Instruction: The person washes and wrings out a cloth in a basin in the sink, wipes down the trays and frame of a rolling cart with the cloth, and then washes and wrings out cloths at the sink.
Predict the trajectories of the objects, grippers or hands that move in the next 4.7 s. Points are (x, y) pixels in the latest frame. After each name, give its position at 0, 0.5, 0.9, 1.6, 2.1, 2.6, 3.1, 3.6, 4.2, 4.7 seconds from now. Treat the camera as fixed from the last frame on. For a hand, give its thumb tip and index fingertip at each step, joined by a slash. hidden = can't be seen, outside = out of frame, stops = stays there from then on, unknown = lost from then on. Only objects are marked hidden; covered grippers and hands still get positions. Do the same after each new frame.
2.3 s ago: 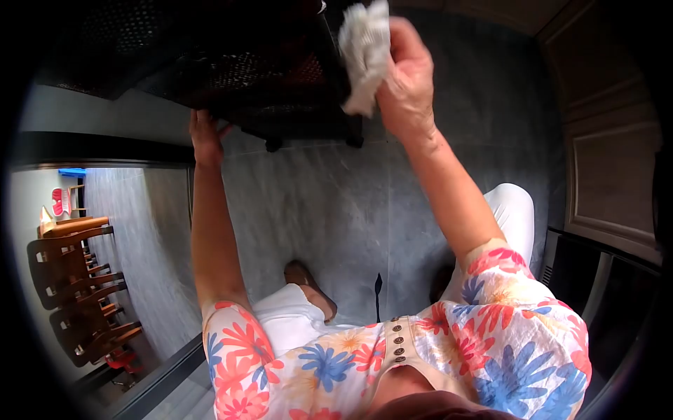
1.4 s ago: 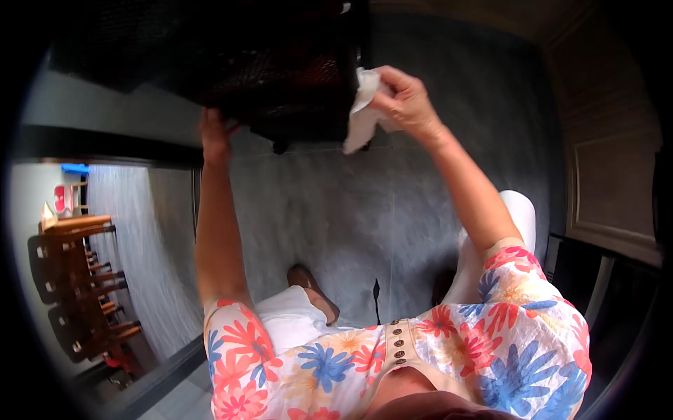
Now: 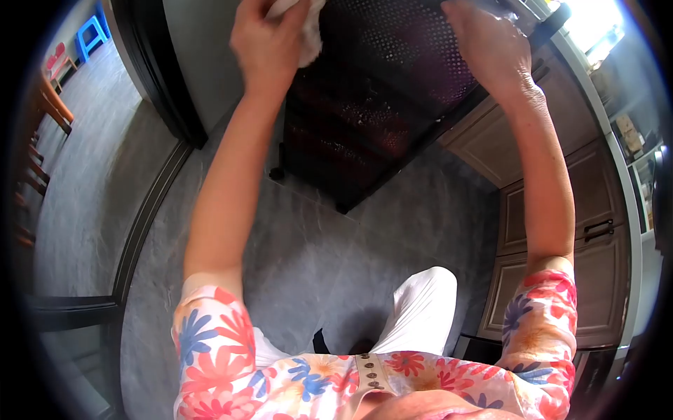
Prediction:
white cleaning cloth: (305, 29) (425, 102) (335, 37) (314, 45) (420, 72) (350, 50) (355, 88) (360, 101) (374, 109) (352, 84)
black rolling cart with mesh trays: (373, 89) (366, 89) (382, 91) (378, 79) (377, 106) stops
left hand: (307, 5)/outside (434, 119)/(463, 108) (370, 55)/(377, 37) (273, 13)/outside (443, 102)/(444, 74) (328, 29)/(322, 12) (341, 76)/(341, 54) (349, 89)/(348, 69) (370, 111)/(364, 91) (343, 77)/(333, 64)
right hand: (453, 17)/(461, 24) (456, 19)/(455, 22) (445, 11)/(458, 8) (438, 7)/(455, 15) (443, 5)/(463, 15) (452, 19)/(453, 14) (465, 28)/(464, 31) (450, 10)/(456, 11) (409, 105)/(413, 88) (404, 103)/(400, 85)

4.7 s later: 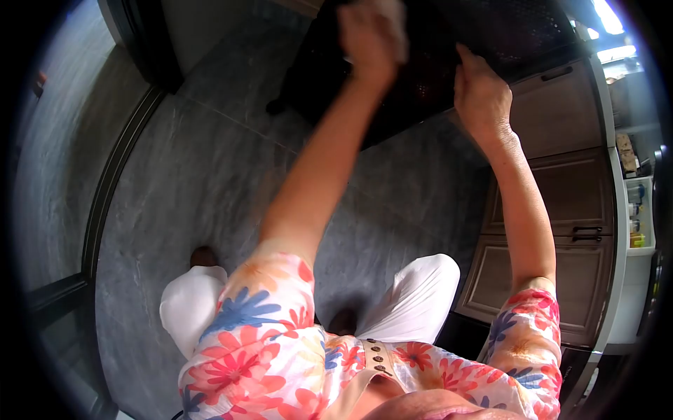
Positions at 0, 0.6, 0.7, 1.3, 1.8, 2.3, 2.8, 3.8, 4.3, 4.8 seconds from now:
white cleaning cloth: (393, 26) (393, 53) (430, 108) (364, 71) (380, 96) (363, 86) (338, 87) (341, 77) (363, 70) (353, 95)
black rolling cart with mesh trays: (415, 52) (415, 52) (415, 52) (415, 52) (415, 52) (415, 52) (424, 115) (409, 97) (417, 98) (470, 104)
left hand: (382, 16)/outside (384, 47)/(373, 27) (426, 107)/(422, 82) (353, 64)/(332, 53) (369, 89)/(349, 72) (354, 74)/(340, 53) (323, 70)/(308, 52) (340, 76)/(331, 65) (358, 62)/(352, 52) (348, 89)/(344, 81)
right hand: (461, 69)/(460, 45) (470, 74)/(467, 52) (480, 81)/(477, 58) (473, 77)/(471, 56) (485, 87)/(483, 67) (437, 125)/(446, 111) (403, 147)/(410, 152) (379, 165)/(387, 163) (396, 167)/(400, 169) (415, 174)/(418, 169)

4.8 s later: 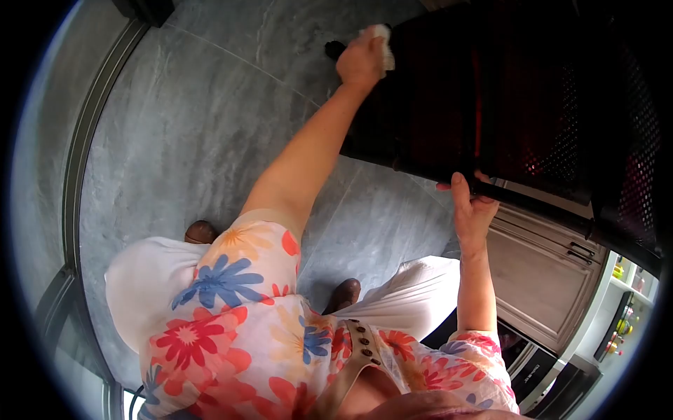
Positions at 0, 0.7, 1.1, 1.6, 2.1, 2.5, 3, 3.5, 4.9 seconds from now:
white cleaning cloth: (383, 46) (374, 31) (380, 126) (370, 92) (440, 65) (438, 68) (480, 67) (562, 138) (411, 136)
left hand: (378, 38)/(372, 27) (377, 34)/(374, 25) (375, 117)/(372, 107) (362, 77)/(357, 65) (436, 49)/(436, 37) (438, 51)/(434, 37) (479, 46)/(478, 29) (556, 121)/(570, 110) (411, 121)/(408, 110)
right hand: (455, 175)/(458, 169) (457, 171)/(455, 167) (466, 176)/(464, 177) (466, 172)/(468, 170) (460, 169)/(465, 159) (558, 232)/(579, 219) (567, 206)/(584, 189) (570, 214)/(579, 200) (572, 216)/(580, 202)

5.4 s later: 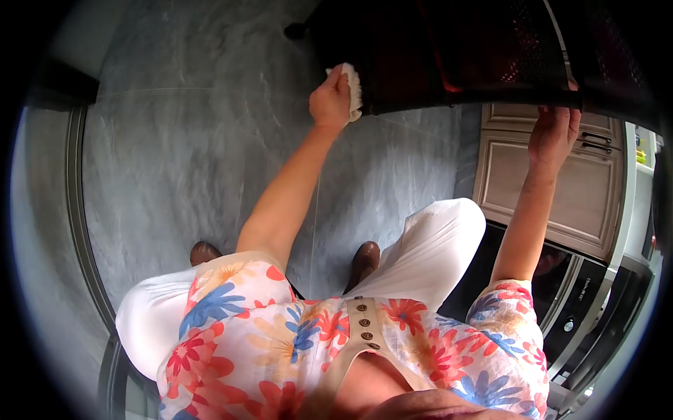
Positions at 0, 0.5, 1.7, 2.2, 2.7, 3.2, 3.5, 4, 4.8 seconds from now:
white cleaning cloth: (351, 90) (379, 94) hidden (379, 168) (385, 169) (416, 124) (419, 100) (411, 144) (345, 136)
black rolling cart with mesh trays: (463, 47) (463, 47) hidden (432, 93) (432, 93) (448, 52) (396, 51) (396, 51) (388, 68)
left hand: (343, 73)/(339, 63) (378, 71)/(378, 49) unknown
right hand: (562, 98)/(567, 84) (485, 117)/(487, 99) unknown

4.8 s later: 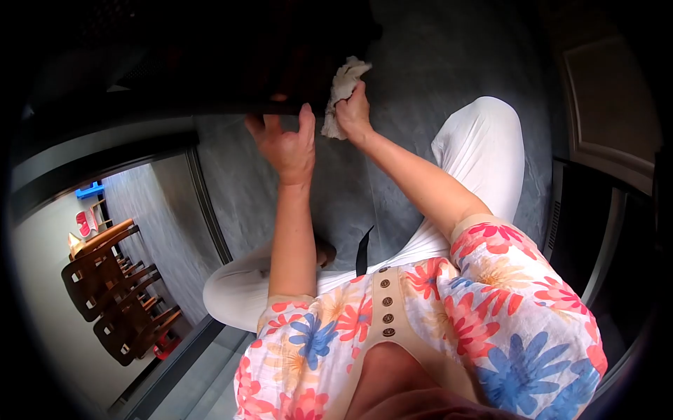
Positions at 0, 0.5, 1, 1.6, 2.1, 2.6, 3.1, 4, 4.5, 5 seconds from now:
white cleaning cloth: (343, 92) (333, 107) (307, 145) (280, 104) (159, 85) (239, 60) (209, 117) (125, 139) (51, 192) (110, 178)
black rolling cart with mesh trays: (231, 55) (223, 55) (208, 60) (186, 87) (159, 101) (143, 116) (84, 146) (90, 149) (105, 169) (103, 170)
left hand: (305, 104)/(282, 96) (298, 108)/(279, 98) (261, 131)/(248, 124) (181, 172)/(167, 155) (133, 152)/(120, 133) (125, 158)/(117, 144) (64, 160)/(39, 159) (58, 196)/(33, 220) (62, 175)/(59, 160) (75, 190)/(72, 187)
right hand: (341, 91)/(350, 75) (338, 81)/(345, 71) (308, 126)/(306, 115) (273, 85)/(263, 72) (150, 91)/(144, 80) (233, 63)/(227, 62) (195, 92)/(183, 88) (94, 102)/(78, 91) unknown

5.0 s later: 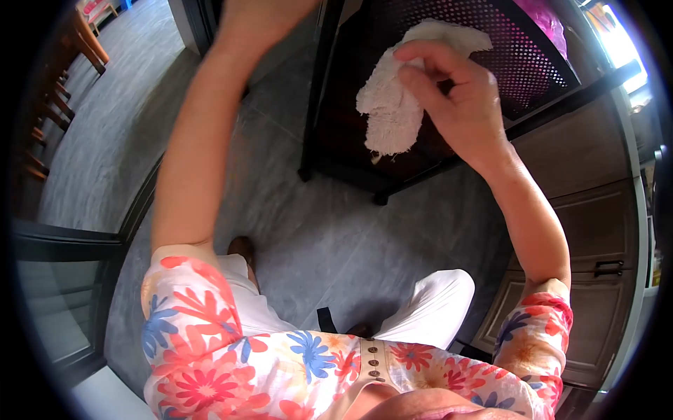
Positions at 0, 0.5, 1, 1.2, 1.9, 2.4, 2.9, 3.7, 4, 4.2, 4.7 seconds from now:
white cleaning cloth: (405, 89) (285, 66) (311, 68) (321, 77) (338, 67) (400, 49) (414, 83) (491, 90) (487, 41) (470, 34) (436, 32)
black rolling cart with mesh trays: (431, 89) (438, 88) (443, 98) stops
left hand: outside (288, 54)/(292, 36) (320, 51)/(324, 44) (332, 60)/(338, 53) (343, 59)/(342, 57) (411, 56)/(389, 31) (426, 86)/(408, 67) (443, 60)/(460, 22) outside (451, 43)/(445, 8) (447, 71)/(431, 38)
right hand: (407, 74)/(402, 58) outside outside outside outside outside outside unknown

